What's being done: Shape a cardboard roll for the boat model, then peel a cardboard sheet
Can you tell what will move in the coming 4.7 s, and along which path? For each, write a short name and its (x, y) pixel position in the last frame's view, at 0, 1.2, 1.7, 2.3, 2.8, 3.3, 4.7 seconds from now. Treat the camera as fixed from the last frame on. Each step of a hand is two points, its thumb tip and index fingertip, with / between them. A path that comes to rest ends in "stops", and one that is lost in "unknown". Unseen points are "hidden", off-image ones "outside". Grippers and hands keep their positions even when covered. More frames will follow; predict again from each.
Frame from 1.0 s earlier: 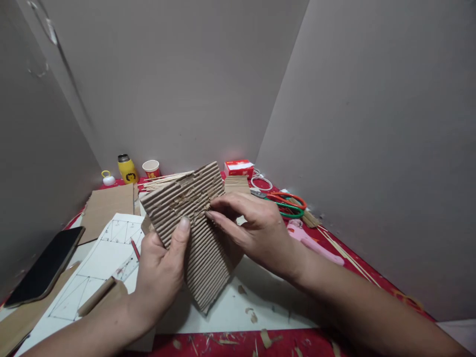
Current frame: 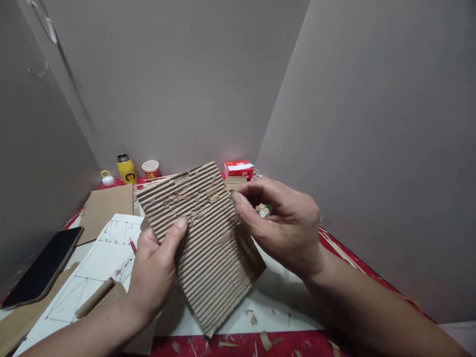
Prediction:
corrugated cardboard sheet: (202, 241) (203, 241) (211, 254) (215, 264) (214, 266) (213, 266) (217, 269)
left hand: (186, 219)/(191, 213) (189, 236)/(194, 243) (184, 228)/(185, 230) (203, 229)/(207, 221) (210, 231)/(219, 230) (211, 231)/(222, 228) (213, 234)/(224, 229)
right hand: (239, 195)/(239, 204) (225, 201)/(223, 211) unknown

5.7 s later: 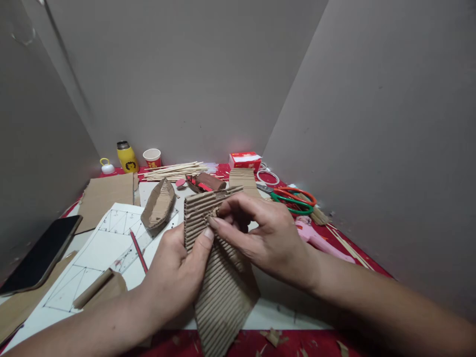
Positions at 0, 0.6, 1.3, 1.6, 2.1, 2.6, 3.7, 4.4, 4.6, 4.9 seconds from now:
corrugated cardboard sheet: (220, 260) (219, 260) (219, 262) (219, 262) (216, 262) (214, 250) (219, 238) (217, 231) (219, 235) (219, 245)
left hand: (217, 226)/(230, 220) (217, 226)/(230, 223) (216, 223)/(228, 219) (211, 220)/(220, 215) (206, 220)/(212, 220) (197, 204)/(200, 202) (212, 214)/(207, 207) (212, 215)/(206, 197) (213, 217)/(210, 201) (207, 213)/(202, 202)
right hand: (215, 219)/(222, 221) (222, 220)/(218, 214) (237, 213)/(233, 220) (248, 208)/(249, 206) (242, 202)/(243, 211) unknown

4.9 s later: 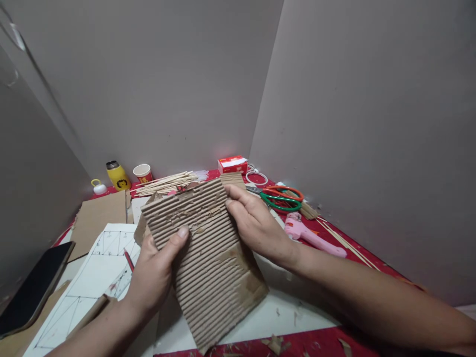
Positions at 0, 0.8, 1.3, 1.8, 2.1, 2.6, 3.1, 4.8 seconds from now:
corrugated cardboard sheet: (205, 258) (202, 254) (203, 258) (210, 263) (213, 269) (210, 269) (204, 261) (202, 255)
left hand: (190, 227)/(187, 216) (190, 226)/(188, 214) (187, 226)/(191, 215) (207, 245)/(219, 240) (216, 262)/(230, 259) (200, 243)/(206, 239) (180, 218)/(184, 215) (179, 220)/(180, 218)
right hand: (225, 199)/(206, 198) (220, 198)/(220, 203) (209, 230)/(208, 232) (210, 230)/(205, 231) (215, 240)/(211, 249) (234, 205)/(234, 217) (257, 193)/(246, 203) (300, 165)/(281, 177)

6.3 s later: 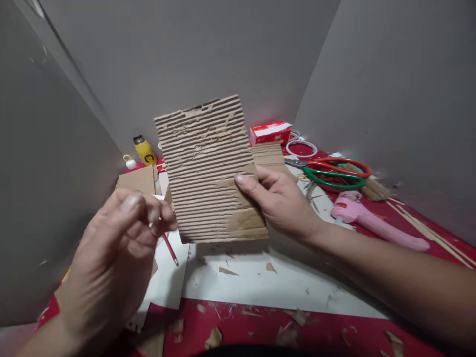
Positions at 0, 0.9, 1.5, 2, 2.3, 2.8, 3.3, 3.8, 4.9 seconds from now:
corrugated cardboard sheet: (210, 174) (179, 240) (193, 252) (190, 247) (181, 245) (187, 242) (178, 241) (178, 242) (170, 230)
left hand: (137, 197)/(138, 213) (185, 253)/(184, 238) (204, 261)/(207, 247) (201, 267)/(203, 269) (202, 269)/(201, 257) (202, 275)/(208, 260) (197, 267)/(204, 263) (197, 266)/(199, 248) (183, 258)/(183, 251)
right hand: (234, 174)/(226, 181) (214, 237)/(208, 240) (218, 256)/(222, 269) (214, 255)/(216, 266) (215, 246)/(215, 250) (212, 256)/(220, 260) (218, 240)/(221, 249) (213, 248)/(210, 247) (210, 227)/(218, 229)

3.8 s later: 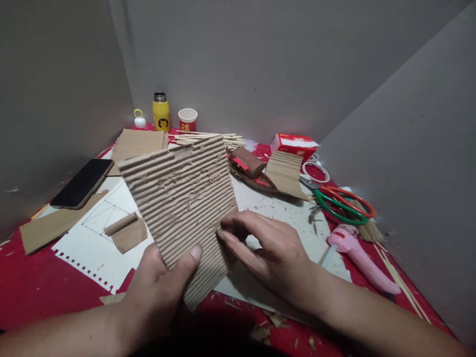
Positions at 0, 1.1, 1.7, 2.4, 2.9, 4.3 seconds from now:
corrugated cardboard sheet: (185, 216) (184, 201) (182, 209) (172, 206) (176, 208) (179, 217)
left hand: (204, 247)/(205, 229) (194, 235)/(190, 227) (197, 237)/(191, 219) unknown
right hand: (225, 234)/(222, 232) (230, 212)/(234, 216) (240, 217)/(233, 218) (240, 211)/(242, 212) (237, 205)/(237, 207) (244, 223)/(240, 227)

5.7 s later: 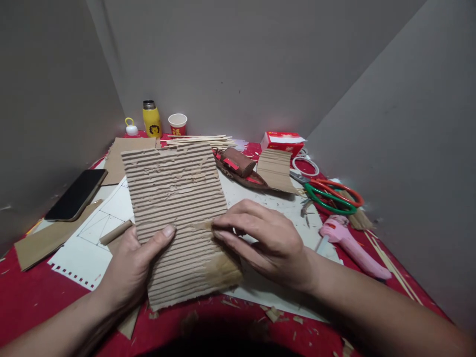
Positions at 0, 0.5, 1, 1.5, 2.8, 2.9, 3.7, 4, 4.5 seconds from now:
corrugated cardboard sheet: (182, 224) (183, 227) (186, 232) (188, 234) (190, 234) (187, 231) (185, 228) (177, 224) (169, 215)
left hand: (176, 222)/(174, 205) (188, 243)/(185, 227) (187, 242)/(186, 228) (194, 247)/(192, 233) (193, 244)/(193, 230) (190, 239)/(190, 227) (191, 243)/(188, 229) (181, 231)/(179, 215) (164, 218)/(162, 199)
right hand: (222, 232)/(213, 228) (215, 239)/(208, 237) (214, 239)/(210, 241) (216, 246)/(210, 252) (213, 240)/(211, 247) (214, 241)/(211, 247) (215, 237)/(211, 242) (221, 237)/(214, 240) (208, 239)/(213, 248)

